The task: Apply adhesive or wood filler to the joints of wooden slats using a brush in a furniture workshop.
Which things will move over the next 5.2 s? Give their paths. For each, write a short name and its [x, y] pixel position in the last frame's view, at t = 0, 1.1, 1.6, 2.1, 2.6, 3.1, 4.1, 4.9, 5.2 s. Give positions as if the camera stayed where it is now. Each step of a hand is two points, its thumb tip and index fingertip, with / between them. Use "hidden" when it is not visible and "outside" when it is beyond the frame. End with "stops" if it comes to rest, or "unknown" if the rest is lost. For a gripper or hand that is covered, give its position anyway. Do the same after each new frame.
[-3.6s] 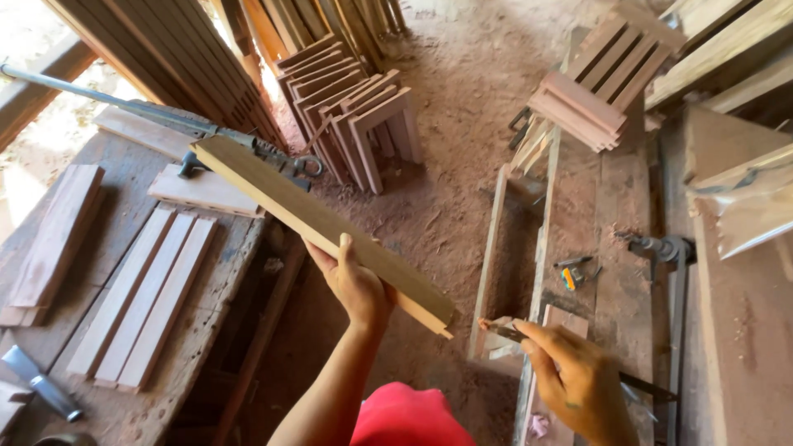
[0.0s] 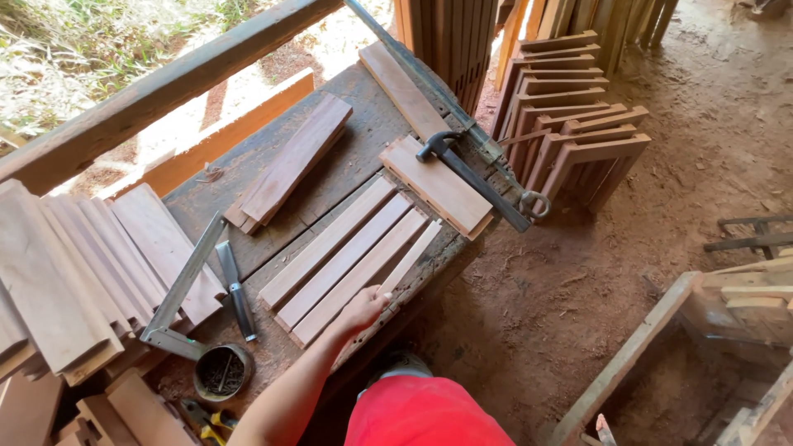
wooden slat with tenon ends: [359, 276] [359, 272] [364, 258] [458, 338] [587, 437] [573, 417] [570, 420] [574, 419] [577, 418]
left hand: [392, 299]/[386, 296] [367, 282]/[351, 267] [360, 278]/[344, 263] [443, 357]/[448, 311] [549, 445]/[578, 409] [543, 429]/[572, 404] [534, 430]/[564, 400] [551, 445]/[571, 402] [554, 432]/[566, 404]

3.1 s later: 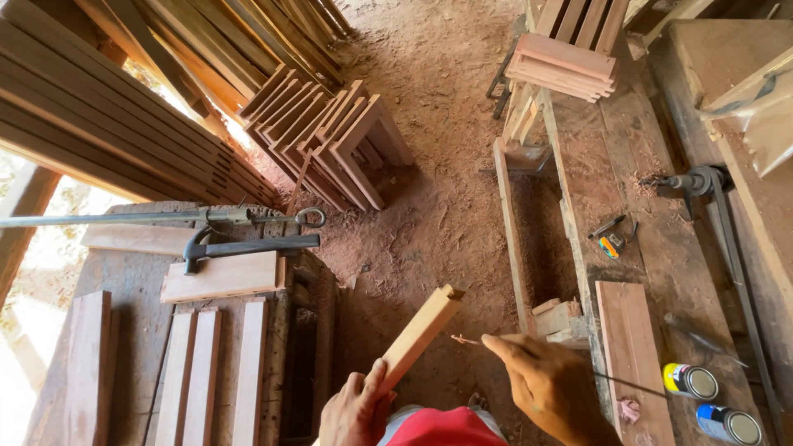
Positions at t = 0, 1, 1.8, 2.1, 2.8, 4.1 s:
long thin metal applicator blade: [558, 368] [566, 362] [560, 380] [553, 364] [524, 347] [546, 357]
left hand: [390, 395]/[381, 361] [386, 401]/[376, 363] [393, 405]/[387, 357] [374, 400]/[390, 359] [382, 401]/[404, 385] [394, 395]/[400, 362]
right hand: [510, 350]/[493, 330] [521, 350]/[507, 325] [524, 366]/[509, 342] [517, 349]/[508, 326] [493, 336]/[479, 312] [511, 341]/[506, 316]

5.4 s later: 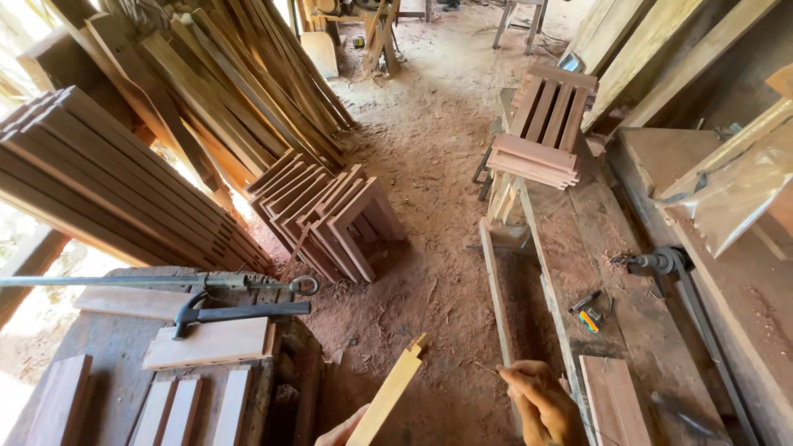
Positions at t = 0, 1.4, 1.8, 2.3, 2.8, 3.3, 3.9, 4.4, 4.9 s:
wooden slat with tenon ends: [375, 415] [366, 420] [362, 419] [361, 422] [366, 422] [362, 422] stops
long thin metal applicator blade: [545, 403] [537, 391] [539, 390] [539, 390] [531, 387] [532, 390] [527, 383] stops
right hand: [511, 394]/[499, 376] [510, 381]/[500, 365] [511, 379]/[501, 362] [512, 380]/[502, 360] [497, 377]/[487, 362] [501, 378]/[491, 360] [506, 377]/[497, 360] stops

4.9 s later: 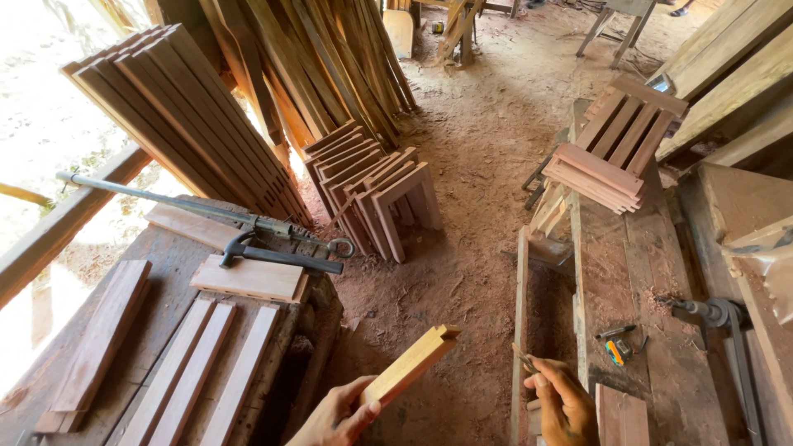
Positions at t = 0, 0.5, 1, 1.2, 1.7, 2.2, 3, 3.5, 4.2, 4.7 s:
long thin metal applicator blade: [554, 393] [554, 390] [572, 387] [575, 387] [579, 389] [575, 393] [533, 387] [537, 400] [539, 409] [525, 405]
right hand: [538, 382]/[529, 363] [540, 383]/[530, 363] [562, 389]/[555, 370] [573, 390]/[565, 372] [578, 389]/[571, 370] [571, 389]/[569, 367] [494, 376]/[483, 356] [499, 387]/[491, 368] [503, 397]/[493, 378] [481, 390]/[473, 367]

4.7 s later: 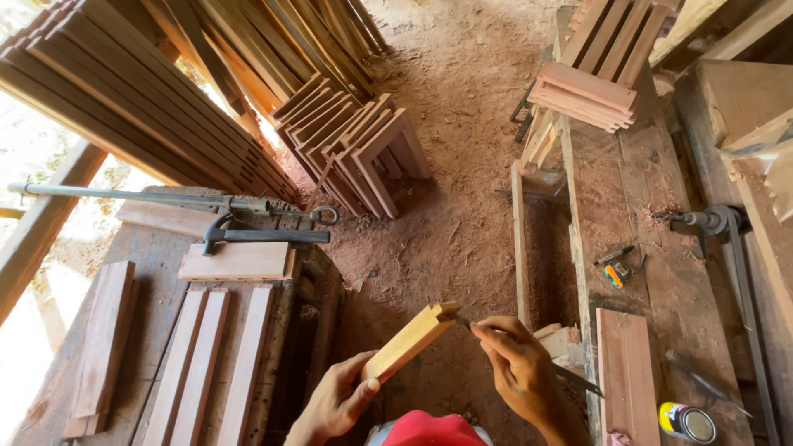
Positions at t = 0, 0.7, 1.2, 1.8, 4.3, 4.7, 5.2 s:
wooden slat with tenon ends: [383, 364] [394, 360] [384, 367] [404, 375] [435, 354] [447, 364] [448, 371]
long thin metal applicator blade: [527, 354] [519, 351] [537, 361] [543, 357] [636, 393] [648, 353] [655, 358]
left hand: [378, 381]/[385, 359] [388, 372]/[398, 373] [390, 374]/[387, 351] [398, 384]/[399, 393] [423, 375]/[425, 357] [443, 387]/[443, 366] [445, 393]/[443, 374]
right hand: [482, 345]/[471, 325] [488, 336]/[483, 314] [496, 349]/[484, 330] [500, 343]/[494, 323] [636, 379]/[615, 362] [642, 348]/[636, 316] [666, 351]/[656, 322]

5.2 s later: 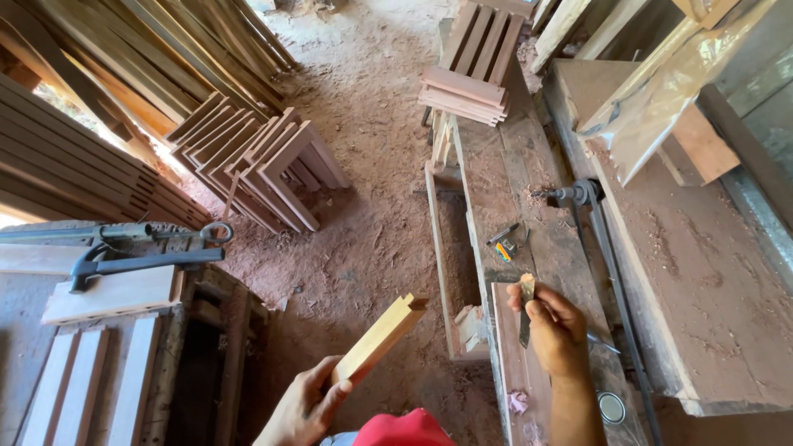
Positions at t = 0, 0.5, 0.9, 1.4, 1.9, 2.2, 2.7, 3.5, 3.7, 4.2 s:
wooden slat with tenon ends: [356, 363] [357, 371] [364, 371] [366, 379] [371, 386] [374, 384] [357, 373] [295, 334] [247, 302] [320, 326]
long thin metal applicator blade: [525, 316] [519, 324] [502, 333] [521, 325] [551, 311] [552, 304] [545, 339] [519, 352] [510, 357] [423, 381]
left hand: [351, 384]/[353, 368] [351, 383]/[355, 375] [352, 386]/[360, 379] [354, 392]/[361, 399] [360, 400]/[350, 413] [359, 401]/[352, 416] [352, 397]/[362, 375] [292, 335]/[299, 322] [210, 279]/[231, 264] [290, 313]/[317, 307]
right hand: [532, 308]/[523, 285] [495, 321]/[488, 301] [461, 328]/[461, 307] [468, 320]/[462, 308] [483, 325]/[469, 312] [480, 321]/[464, 306] [501, 344]/[488, 325] [502, 353]/[479, 332] [499, 356]/[487, 330] [397, 386]/[384, 367]

